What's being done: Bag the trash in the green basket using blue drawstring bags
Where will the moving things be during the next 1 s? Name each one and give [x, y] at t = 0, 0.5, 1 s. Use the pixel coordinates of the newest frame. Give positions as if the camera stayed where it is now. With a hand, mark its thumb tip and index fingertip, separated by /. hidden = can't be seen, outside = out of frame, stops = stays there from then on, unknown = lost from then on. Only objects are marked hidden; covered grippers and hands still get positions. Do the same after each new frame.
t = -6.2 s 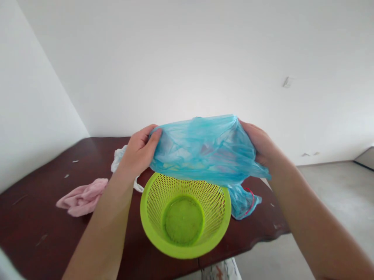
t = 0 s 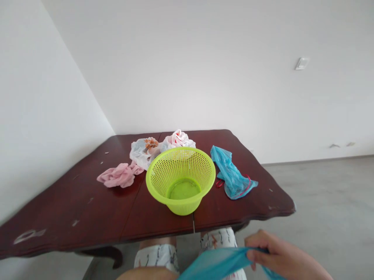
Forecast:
blue drawstring bag: [222, 263] [253, 182] [221, 134]
right hand: [243, 257]/[256, 270] [275, 164]/[275, 179] [236, 137]/[237, 132]

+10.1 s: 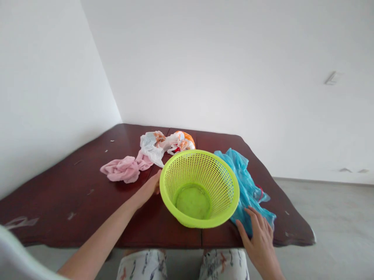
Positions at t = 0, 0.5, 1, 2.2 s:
blue drawstring bag: [244, 173] [244, 173] [244, 173] [256, 250]
right hand: [239, 223]/[243, 210] [233, 210]/[233, 204] [235, 202]/[236, 210] unknown

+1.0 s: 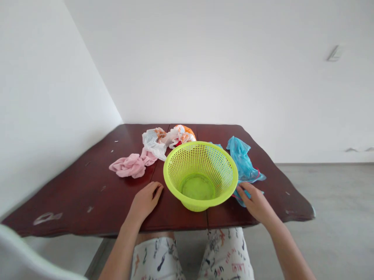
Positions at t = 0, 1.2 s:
blue drawstring bag: [243, 161] [254, 224]
left hand: [161, 188]/[162, 191] [228, 274]/[231, 231]

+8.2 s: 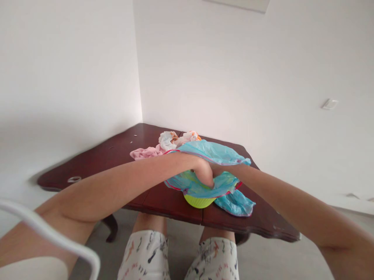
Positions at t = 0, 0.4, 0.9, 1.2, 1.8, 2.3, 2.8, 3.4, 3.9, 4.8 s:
blue drawstring bag: hidden [201, 172] [198, 170] [201, 167] [207, 161] [203, 159] [201, 157] [199, 165] [202, 161] [204, 164]

